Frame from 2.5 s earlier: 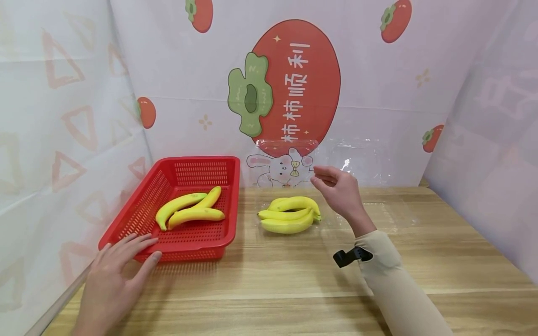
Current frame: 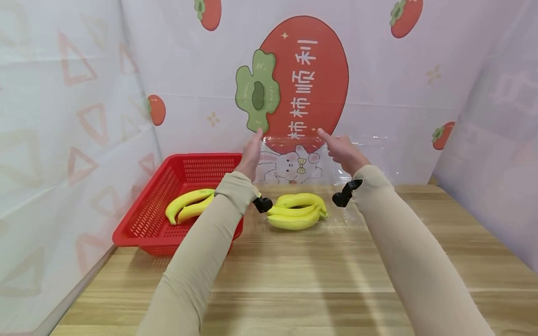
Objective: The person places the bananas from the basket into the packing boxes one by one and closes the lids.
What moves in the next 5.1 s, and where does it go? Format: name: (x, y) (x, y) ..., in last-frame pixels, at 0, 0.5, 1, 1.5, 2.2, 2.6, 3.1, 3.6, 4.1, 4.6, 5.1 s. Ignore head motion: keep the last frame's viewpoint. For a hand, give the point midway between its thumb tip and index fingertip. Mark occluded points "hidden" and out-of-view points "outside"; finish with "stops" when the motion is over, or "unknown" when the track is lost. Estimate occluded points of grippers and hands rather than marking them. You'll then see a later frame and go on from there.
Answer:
clear plastic clamshell box lid: (293, 160) (293, 160) (294, 159) (293, 159) (293, 159) (293, 159) (294, 159) (293, 165) (295, 174) (296, 188) (296, 197)
left hand: (259, 129) (265, 139) (269, 139) (268, 137) (269, 139) (268, 139) (268, 141) (267, 153) (270, 175) (272, 204) (269, 215)
right hand: (323, 135) (325, 141) (325, 143) (323, 143) (327, 145) (330, 144) (331, 145) (332, 157) (336, 182) (338, 202) (335, 209)

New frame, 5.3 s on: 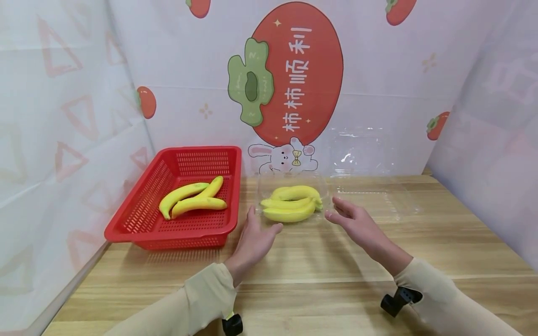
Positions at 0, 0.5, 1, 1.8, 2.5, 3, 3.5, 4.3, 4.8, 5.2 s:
left hand: (265, 213) (265, 215) (264, 214) (264, 208) (265, 212) (265, 213) (266, 214) (272, 217) (283, 234) (258, 238)

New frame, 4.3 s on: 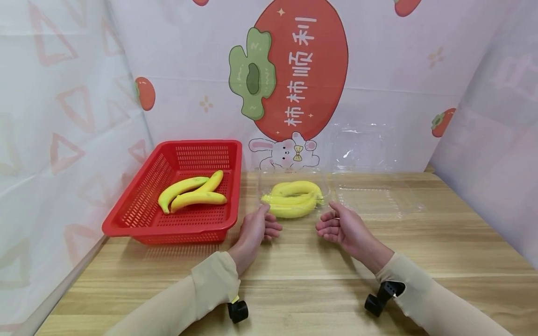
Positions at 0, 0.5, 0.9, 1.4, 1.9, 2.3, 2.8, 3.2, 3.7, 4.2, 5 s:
left hand: (272, 213) (284, 231) (259, 236) (180, 225) (156, 226) stops
right hand: (326, 211) (327, 212) (327, 212) (329, 213) (327, 209) (312, 190) (281, 171) (264, 166) (246, 165) (233, 167) (229, 169)

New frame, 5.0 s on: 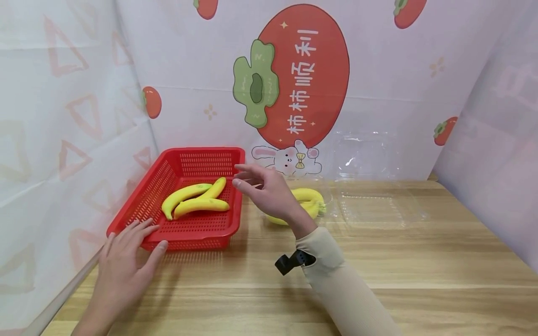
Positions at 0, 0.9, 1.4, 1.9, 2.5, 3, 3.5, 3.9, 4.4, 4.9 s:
yellow banana: (201, 204) (201, 204) (201, 204) (201, 204) (201, 204) (201, 204) (196, 204) (196, 205) (196, 224) (197, 227)
right hand: (232, 176) (217, 190) (202, 194) (195, 198) (194, 199) (194, 203) (193, 207) (195, 210) (193, 219) (201, 230)

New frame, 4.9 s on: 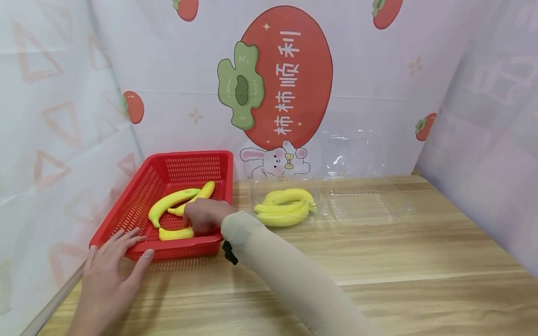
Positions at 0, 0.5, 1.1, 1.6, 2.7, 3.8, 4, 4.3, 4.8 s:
yellow banana: (185, 233) (186, 234) (176, 222) (174, 197) (193, 198) (195, 198) (199, 196) (210, 190) (230, 180)
right hand: (191, 236) (187, 237) (173, 223) (174, 198) (194, 197) (199, 197) (202, 196) (212, 188) (232, 179)

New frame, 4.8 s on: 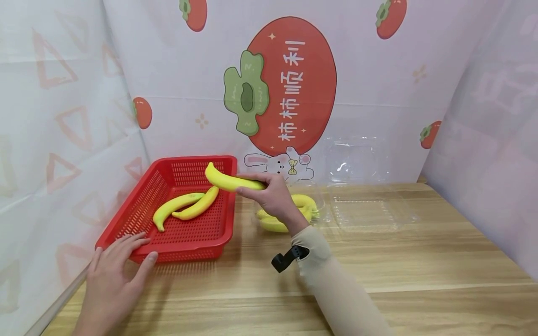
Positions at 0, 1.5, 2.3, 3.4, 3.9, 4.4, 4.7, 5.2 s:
yellow banana: (233, 184) (289, 176) (321, 175) (344, 176) (359, 174) (372, 169) (373, 171) (367, 186)
right hand: (235, 183) (293, 176) (326, 174) (350, 175) (365, 175) (380, 170) (381, 172) (374, 186)

